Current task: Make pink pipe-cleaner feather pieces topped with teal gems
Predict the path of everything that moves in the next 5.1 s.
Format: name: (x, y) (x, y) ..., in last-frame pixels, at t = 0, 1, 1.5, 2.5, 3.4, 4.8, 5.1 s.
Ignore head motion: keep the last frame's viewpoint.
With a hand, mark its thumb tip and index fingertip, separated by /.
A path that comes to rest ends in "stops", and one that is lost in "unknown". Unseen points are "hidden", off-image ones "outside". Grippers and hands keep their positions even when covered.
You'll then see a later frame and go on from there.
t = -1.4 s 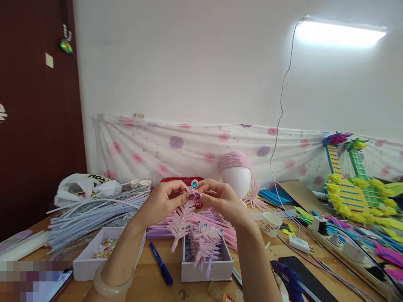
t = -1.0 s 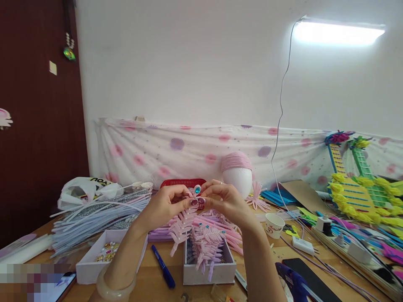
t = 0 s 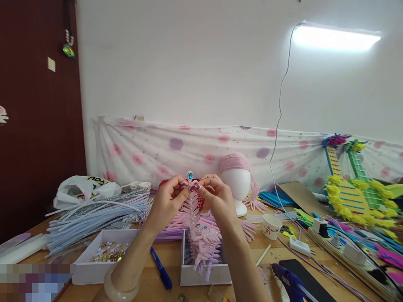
pink pipe-cleaner feather with teal gem: (191, 202) (191, 219) (190, 218) (193, 203) (189, 201) (186, 196) (192, 198)
left hand: (196, 187)/(190, 191) (200, 199)/(195, 204) (198, 198)/(195, 204) (199, 191)/(192, 194) (193, 187)/(190, 187) (194, 195)/(199, 188) (197, 189)/(201, 193)
right hand: (193, 185)/(196, 189) (200, 205)/(201, 205) (201, 202)/(197, 207) (198, 194)/(198, 198) (195, 193)/(199, 195) (198, 190)/(198, 192) (196, 196)/(199, 197)

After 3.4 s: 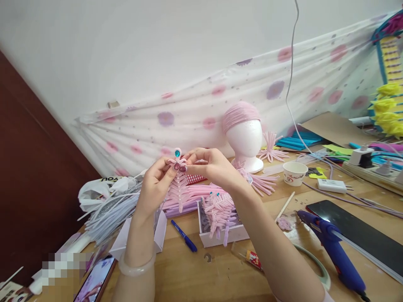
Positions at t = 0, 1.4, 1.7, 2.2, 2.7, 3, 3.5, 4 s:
pink pipe-cleaner feather with teal gem: (179, 180) (174, 177) (180, 177) (179, 191) (182, 181) (177, 183) (174, 184) (170, 181)
left hand: (180, 164)/(180, 164) (183, 173)/(189, 163) (182, 166)/(191, 168) (187, 172)/(185, 180) (175, 159)/(179, 171) (171, 157)/(179, 166) (168, 158)/(180, 159) (160, 158)/(169, 169)
right hand: (185, 170)/(190, 170) (182, 167)/(187, 168) (180, 175)/(189, 173) (183, 182)/(191, 184) (177, 164)/(185, 166) (184, 165)/(182, 169) (182, 161)/(173, 166) (180, 162)/(172, 168)

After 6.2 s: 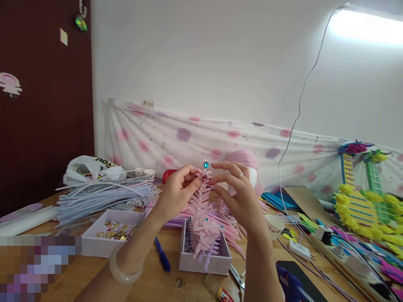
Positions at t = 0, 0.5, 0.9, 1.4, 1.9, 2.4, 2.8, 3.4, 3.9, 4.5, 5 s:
pink pipe-cleaner feather with teal gem: (201, 197) (202, 191) (206, 186) (208, 186) (205, 185) (205, 187) (207, 187) (207, 188) (206, 189) (209, 185) (207, 185)
left hand: (207, 177)/(203, 179) (205, 188)/(205, 174) (210, 185)/(205, 166) (214, 188)/(205, 164) (211, 184)/(200, 162) (211, 184)/(201, 162) (213, 188)/(201, 162) (212, 185)/(202, 163) (211, 186)/(203, 164) (214, 185)/(199, 163) (210, 185)/(197, 160)
right hand: (213, 184)/(210, 187) (218, 182)/(214, 184) (222, 178)/(218, 179) (225, 179)/(219, 179) (239, 180)/(230, 178) (228, 183)/(219, 184) (227, 181)/(220, 182) (229, 179)/(222, 180) (227, 181)/(222, 185) (226, 179)/(225, 181) (229, 183)/(223, 181)

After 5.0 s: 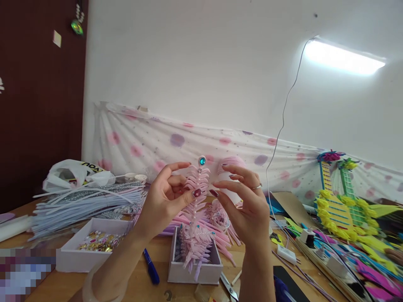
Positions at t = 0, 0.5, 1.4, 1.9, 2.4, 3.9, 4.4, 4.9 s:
left hand: (201, 191)/(189, 165) (201, 193)/(195, 172) (197, 189)/(188, 167) (199, 187)/(184, 166) (201, 192)/(185, 168) (199, 195)/(190, 170) (198, 189)/(191, 171) (197, 188)/(188, 169)
right hand: (219, 189)/(214, 187) (211, 193)/(204, 194) (212, 188)/(206, 190) (213, 186)/(208, 188) (212, 186)/(208, 188) (206, 195)/(205, 197) (211, 189)/(207, 192) (211, 188)/(205, 191)

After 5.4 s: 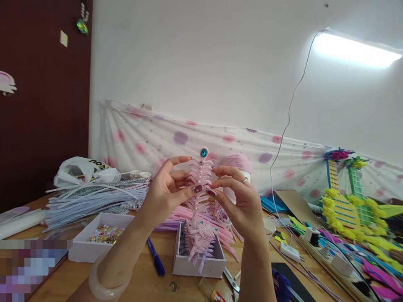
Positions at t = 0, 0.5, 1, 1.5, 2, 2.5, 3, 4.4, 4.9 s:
pink pipe-cleaner feather with teal gem: (199, 183) (198, 182) (196, 179) (195, 177) (195, 182) (195, 177) (196, 176) (192, 174) (189, 174)
right hand: (214, 189)/(210, 189) (212, 189)/(206, 190) (213, 185)/(204, 186) (222, 186)/(216, 186) (209, 192)/(203, 193) (210, 187)/(207, 190) (214, 187)/(209, 189) (209, 187)/(203, 190) (208, 186)/(198, 188)

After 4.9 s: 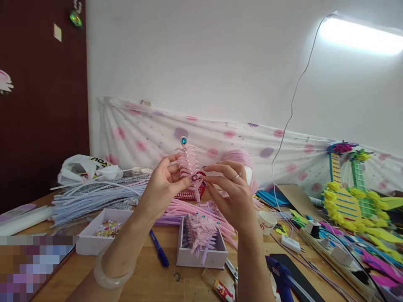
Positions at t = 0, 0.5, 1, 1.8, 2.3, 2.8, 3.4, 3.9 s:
pink pipe-cleaner feather with teal gem: (190, 169) (190, 166) (199, 164) (194, 159) (190, 158) (192, 160) (187, 163) (186, 164)
right hand: (209, 181)/(200, 182) (208, 183)/(203, 184) (205, 183)/(204, 184) (207, 178)/(202, 176) (208, 177)/(206, 172) (209, 178)/(206, 179) stops

